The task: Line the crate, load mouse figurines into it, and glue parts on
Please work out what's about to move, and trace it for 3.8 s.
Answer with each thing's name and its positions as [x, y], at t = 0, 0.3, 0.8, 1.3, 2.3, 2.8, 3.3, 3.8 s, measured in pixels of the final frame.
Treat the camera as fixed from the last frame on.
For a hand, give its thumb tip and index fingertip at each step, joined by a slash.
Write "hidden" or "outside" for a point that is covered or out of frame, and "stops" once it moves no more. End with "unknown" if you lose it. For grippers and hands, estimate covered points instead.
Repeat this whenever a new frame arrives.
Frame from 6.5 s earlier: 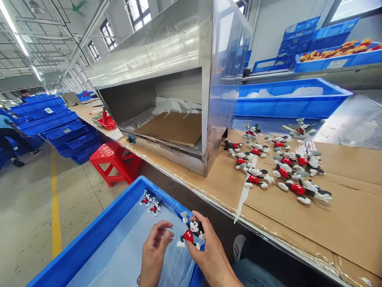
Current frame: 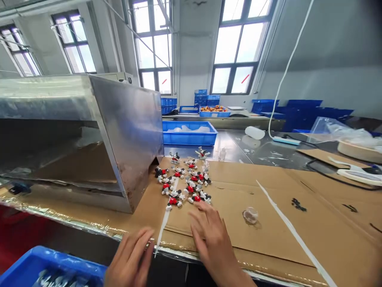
Mickey Mouse figurine: [174, 199] [174, 199] [170, 196] outside outside outside stops
Mickey Mouse figurine: [199, 198] [199, 198] [189, 189] [187, 191] [187, 193] outside outside outside
Mickey Mouse figurine: [192, 188] hidden hidden hidden [186, 184] [133, 259] outside outside
right hand: [196, 229]/[187, 215] [191, 201]/[191, 180] [190, 197]/[189, 181] [186, 191]/[189, 180] [187, 187]/[188, 176] outside outside outside

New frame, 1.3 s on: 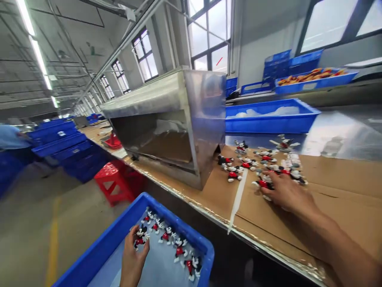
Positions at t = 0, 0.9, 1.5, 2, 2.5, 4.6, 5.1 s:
Mickey Mouse figurine: [141, 237] [135, 232] stops
Mickey Mouse figurine: [266, 183] [268, 186] [144, 246] [142, 246] [143, 241] hidden hidden
Mickey Mouse figurine: hidden [262, 176] [203, 226] [152, 271] [152, 261] hidden hidden
left hand: [147, 239]/[138, 227] [136, 236]/[133, 227] [137, 260]/[136, 253] [140, 248]/[140, 246] [143, 249]/[138, 246] [238, 180]/[234, 173] [234, 171]/[233, 165]
right hand: [259, 184]/[262, 173] [263, 180]/[264, 167] [145, 268]/[136, 253] [156, 261]/[151, 249] [152, 253]/[152, 247] unknown

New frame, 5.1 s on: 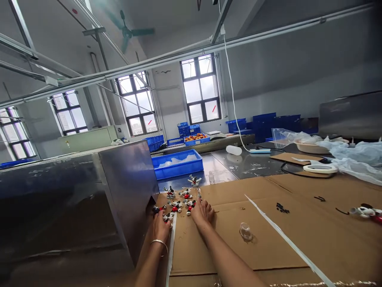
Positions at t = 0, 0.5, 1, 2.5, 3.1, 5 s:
Mickey Mouse figurine: [167, 217] outside outside hidden hidden outside
Mickey Mouse figurine: [194, 206] [189, 205] outside hidden hidden outside
Mickey Mouse figurine: [158, 210] [158, 210] [158, 210] [158, 210] [161, 208] outside
left hand: [167, 220]/[165, 214] outside/[104, 286] outside [165, 224]/[167, 216] [160, 212]/[160, 208] outside
right hand: [196, 208]/[198, 200] [185, 214]/[190, 199] outside [182, 263]/[173, 258] [170, 210]/[172, 202] [171, 218]/[177, 214]

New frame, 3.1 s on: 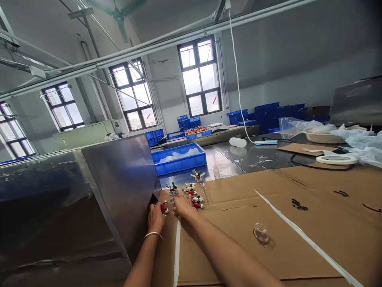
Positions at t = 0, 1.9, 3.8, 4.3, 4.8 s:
Mickey Mouse figurine: [164, 207] outside hidden hidden hidden
Mickey Mouse figurine: [175, 204] [180, 214] [180, 211] [170, 211] [155, 261]
Mickey Mouse figurine: [197, 203] hidden [190, 208] [184, 226] [174, 257]
left hand: [163, 211]/[162, 207] outside unknown
right hand: [173, 209]/[175, 201] [175, 218]/[182, 213] [184, 211]/[184, 204] [179, 210]/[178, 205] [171, 257]/[169, 246]

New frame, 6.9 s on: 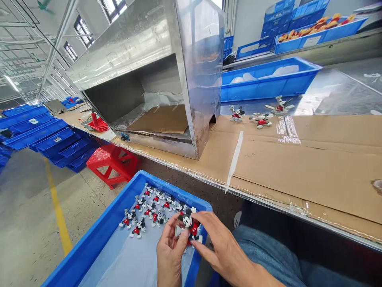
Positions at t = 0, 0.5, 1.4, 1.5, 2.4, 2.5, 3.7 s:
Mickey Mouse figurine: [190, 224] [147, 239] hidden hidden hidden hidden hidden
Mickey Mouse figurine: [237, 115] [237, 115] [237, 115] [237, 115] [236, 111] [234, 112] [148, 237]
Mickey Mouse figurine: [261, 120] [261, 120] [261, 120] [261, 120] [260, 117] [259, 118] [230, 165]
left hand: [186, 226]/[178, 214] [147, 230]/[144, 228] [226, 174]/[223, 165] [230, 164]/[227, 155] [239, 110]/[237, 107] [239, 110]/[236, 107] [156, 239]/[149, 233]
right hand: [197, 239]/[190, 217] [198, 243]/[190, 232] [247, 187]/[237, 182] [253, 170]/[242, 165] [260, 123]/[265, 112] [260, 123]/[266, 112] [230, 163]/[236, 150]

